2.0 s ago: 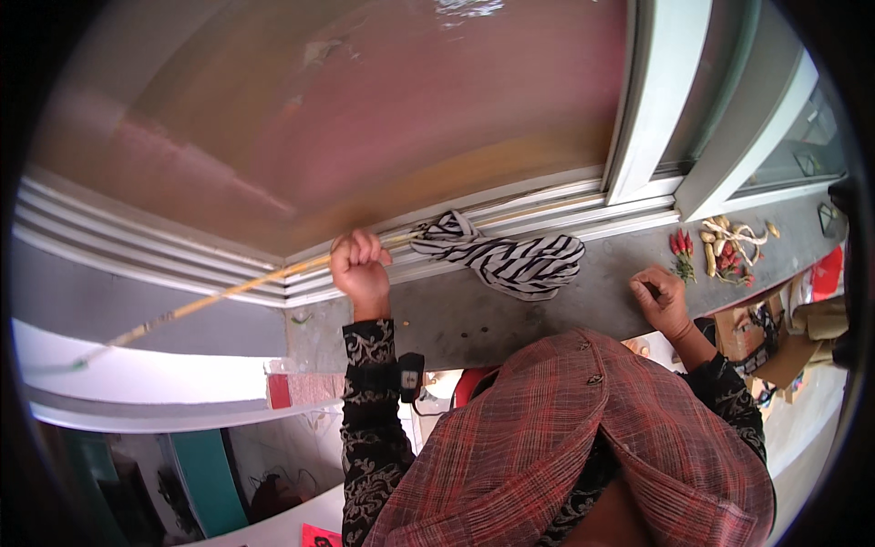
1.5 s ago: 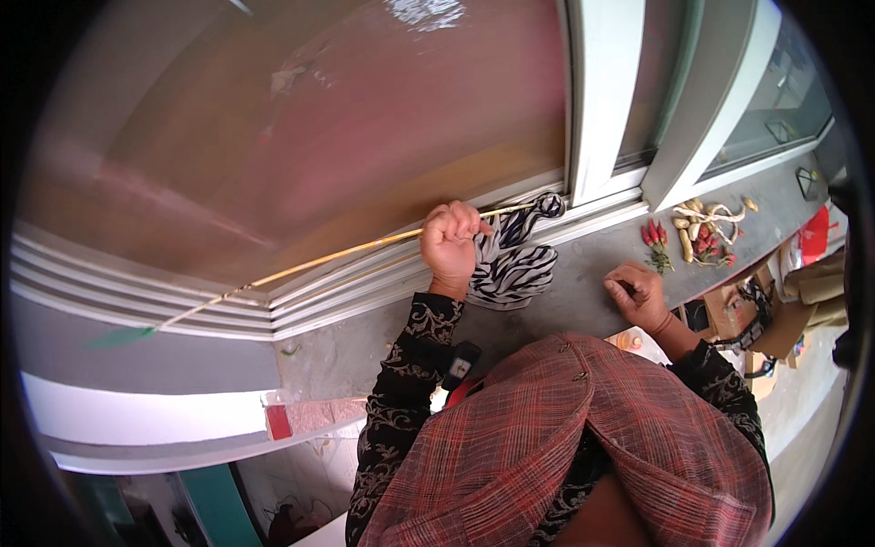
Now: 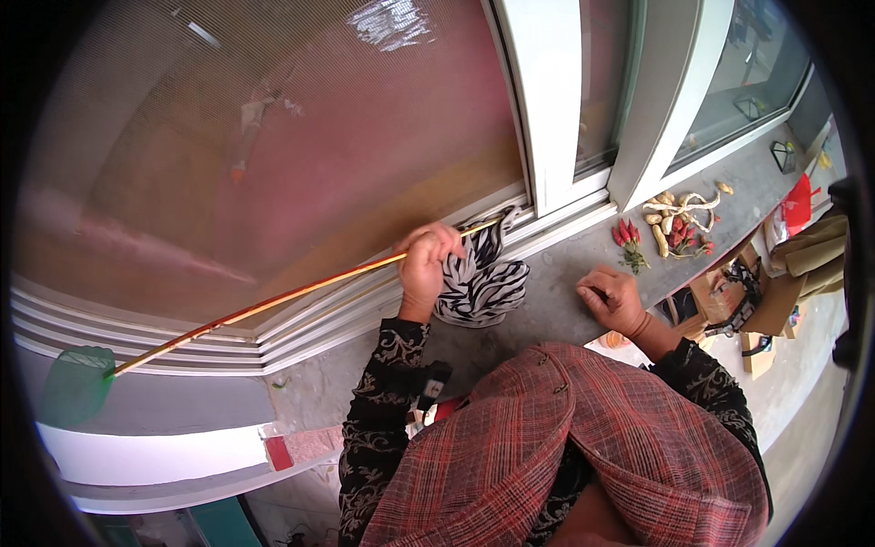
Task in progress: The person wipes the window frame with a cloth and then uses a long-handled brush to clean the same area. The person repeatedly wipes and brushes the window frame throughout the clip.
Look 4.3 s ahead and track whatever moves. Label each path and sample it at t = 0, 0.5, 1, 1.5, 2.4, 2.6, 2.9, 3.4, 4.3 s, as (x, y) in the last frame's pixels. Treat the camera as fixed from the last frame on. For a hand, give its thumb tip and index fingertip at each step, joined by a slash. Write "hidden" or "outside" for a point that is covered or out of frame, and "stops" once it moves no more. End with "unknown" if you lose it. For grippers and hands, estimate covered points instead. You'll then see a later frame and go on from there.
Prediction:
fly swatter with orange handle and green head: (260, 306) (235, 340) (183, 380) (162, 416) (156, 429) (143, 413) (128, 440) (169, 485) (174, 369)
zebra-striped cloth: (481, 278) (462, 290) (446, 299) (365, 341) (354, 344) (354, 343) (341, 348) (338, 349) (347, 342)
left hand: (434, 239)/(425, 259) (358, 279)/(355, 300) (303, 310)/(306, 329) (244, 343)/(253, 359) (226, 352)/(239, 368) (218, 350)/(229, 364) (191, 366)/(203, 380) (203, 378)/(218, 388) (229, 343)/(242, 347)

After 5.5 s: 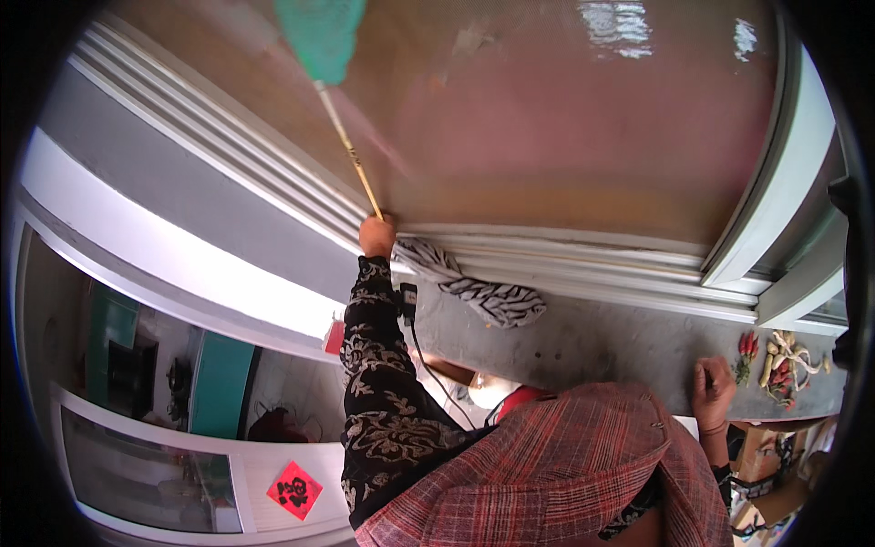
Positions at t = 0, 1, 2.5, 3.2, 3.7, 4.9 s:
fly swatter with orange handle and green head: (351, 153) (314, 173) (248, 199) (302, 172) (253, 201) (254, 271)
left hand: (387, 214)/(383, 223) (375, 215)/(378, 223) (368, 213)/(382, 221) (382, 216)/(387, 225) (358, 215)/(368, 222) (362, 237)/(372, 238)

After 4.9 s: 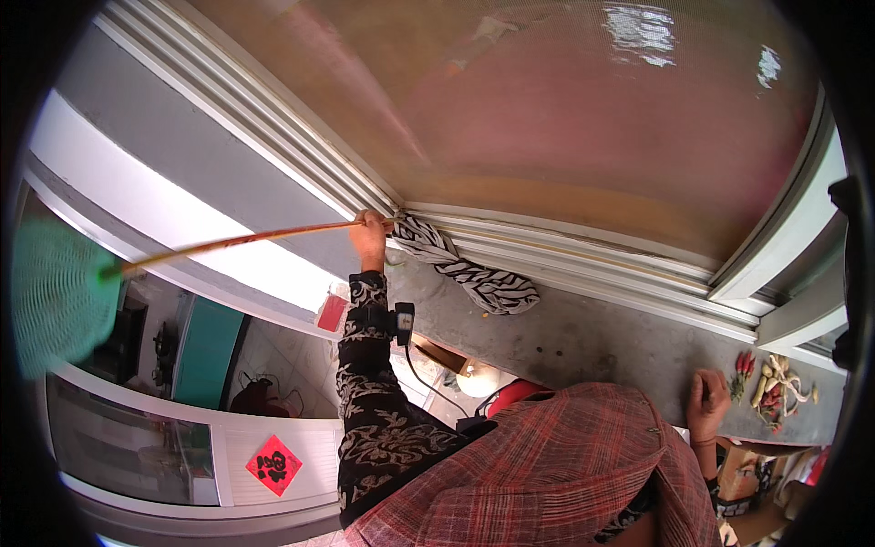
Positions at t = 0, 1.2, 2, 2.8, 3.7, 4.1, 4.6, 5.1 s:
fly swatter with orange handle and green head: (253, 238) (347, 122) (318, 146) (307, 121) (341, 98) (372, 180) (364, 173) (573, 93)
zebra-striped cloth: (469, 273) (454, 270) (455, 270) (462, 270) (469, 248) (476, 253) (528, 247) (533, 284)
left hand: (368, 213)/(379, 215) (394, 192)/(388, 203) (392, 198)/(397, 203) (432, 190)/(440, 212) (519, 200)/(527, 217) (520, 211)/(525, 223) (513, 195)/(515, 208) (637, 291)/(629, 307)
right hand: (700, 375)/(700, 375) (702, 375)/(702, 376) (702, 374)/(701, 374) (698, 373)/(699, 373) (696, 371)/(697, 372) (697, 372)/(697, 374) (696, 373)/(698, 373) (692, 379)/(711, 348)

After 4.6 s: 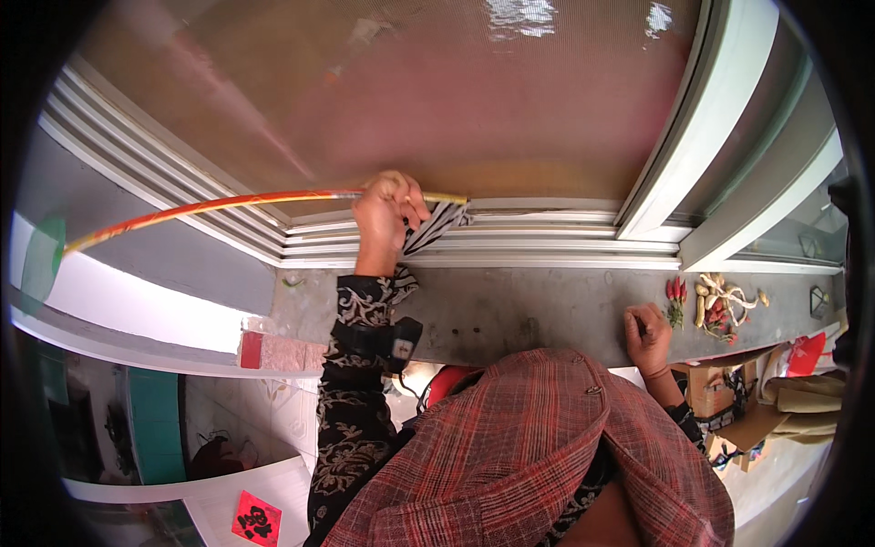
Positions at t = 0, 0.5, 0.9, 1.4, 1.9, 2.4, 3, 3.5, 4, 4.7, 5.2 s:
fly swatter with orange handle and green head: (246, 200) (439, 75) (761, 338) (724, 385) (726, 389) (722, 391) (732, 386) (746, 397) (753, 394) (785, 242) (517, 39)
zebra-striped cloth: (421, 235) (432, 270) (452, 291) (478, 289) (476, 262) (500, 289) (492, 283) (582, 232) (576, 224) (581, 252) (561, 270)
left hand: (394, 188)/(399, 200) (541, 251)/(536, 268) (604, 313)/(596, 305) (483, 260)/(463, 251) (464, 224)/(449, 227) (480, 266)/(478, 255) (471, 223)/(476, 219) (582, 211)/(586, 208) (583, 271)/(600, 238) (587, 265)/(600, 244) (565, 158)/(573, 129)
right hand: (629, 313)/(630, 313) (624, 319)/(635, 285) (625, 310)/(631, 312) (669, 330)/(665, 333) (678, 337)/(668, 345) (675, 344)/(667, 348) (693, 339)/(676, 342) (694, 324)/(683, 329) (710, 319)/(696, 321) (660, 227)/(662, 224) (584, 193)/(601, 198)

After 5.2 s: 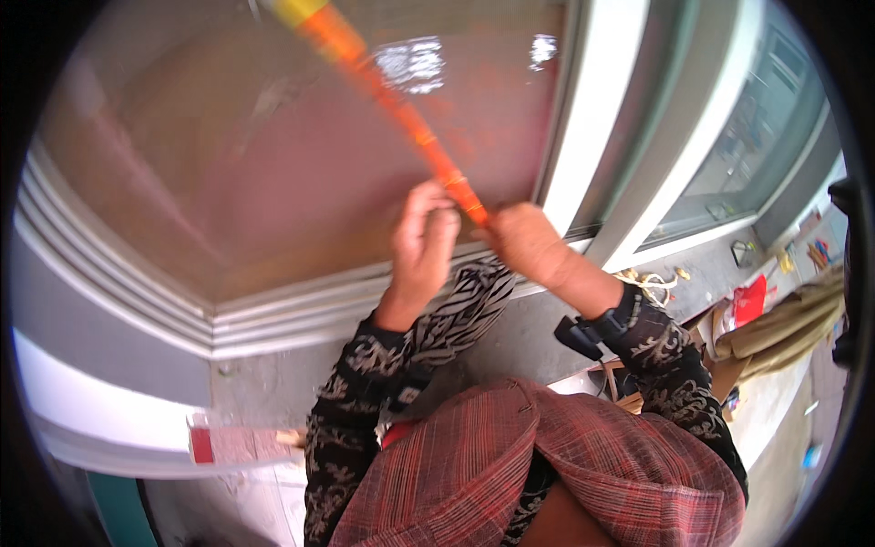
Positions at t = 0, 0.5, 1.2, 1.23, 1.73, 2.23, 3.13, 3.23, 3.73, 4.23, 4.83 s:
fly swatter with orange handle and green head: (396, 107) (343, 160) (212, 248) (212, 246) (284, 241) (353, 124) (219, 192) (190, 218) (132, 255) (109, 275) (101, 277)
zebra-striped cloth: (468, 304) (468, 304) (432, 330) (431, 331) (456, 318) (468, 314) (430, 326) (418, 332) (368, 334) (338, 342) (316, 357)
left hand: (447, 209)/(451, 181) (387, 182)/(425, 213) (209, 248)/(256, 263) (209, 248)/(256, 263) (301, 240)/(347, 256) (507, 237)/(507, 243) (434, 261)/(433, 263) (400, 269)/(398, 271) (281, 293)/(280, 294) (241, 306)/(239, 305) (218, 316)/(216, 314)
right hand: (476, 236)/(494, 236) (498, 270)/(500, 238) (569, 329)/(567, 316) (569, 328)/(566, 316) (566, 329)/(563, 323) (565, 331)/(562, 325) (564, 331)/(560, 323) (564, 330)/(561, 323) (571, 325)/(566, 319) stops

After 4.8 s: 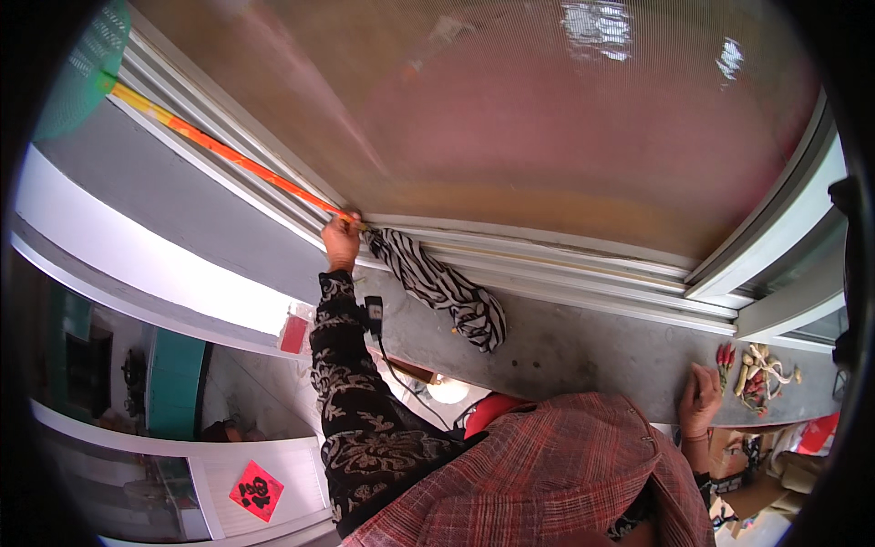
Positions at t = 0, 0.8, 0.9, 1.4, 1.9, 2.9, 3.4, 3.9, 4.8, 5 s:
fly swatter with orange handle and green head: (232, 156) (258, 134) (248, 148) (260, 135) (360, 105) (762, 309) (767, 248) (764, 237) (695, 159) (717, 134)
zebra-striped cloth: (442, 287) (430, 286) (430, 287) (426, 284) (455, 300) (493, 276) (488, 271) (490, 268) (543, 283) (544, 283)
left hand: (355, 219)/(354, 216) (347, 211)/(343, 214) (346, 213)/(342, 216) (359, 212)/(355, 213) (467, 226)/(464, 222) (621, 268)/(627, 263) (560, 271)/(558, 260) (549, 263)/(544, 265) (618, 306)/(626, 285) (626, 307)/(637, 282)
right hand: (697, 374)/(695, 366) (696, 373)/(694, 365) (696, 373)/(694, 365) (695, 372)/(693, 364) (696, 369)/(694, 362) (675, 307)/(681, 270) (635, 259)/(634, 254) (614, 259)/(615, 257) (642, 260)/(649, 253) (652, 256)/(659, 252)

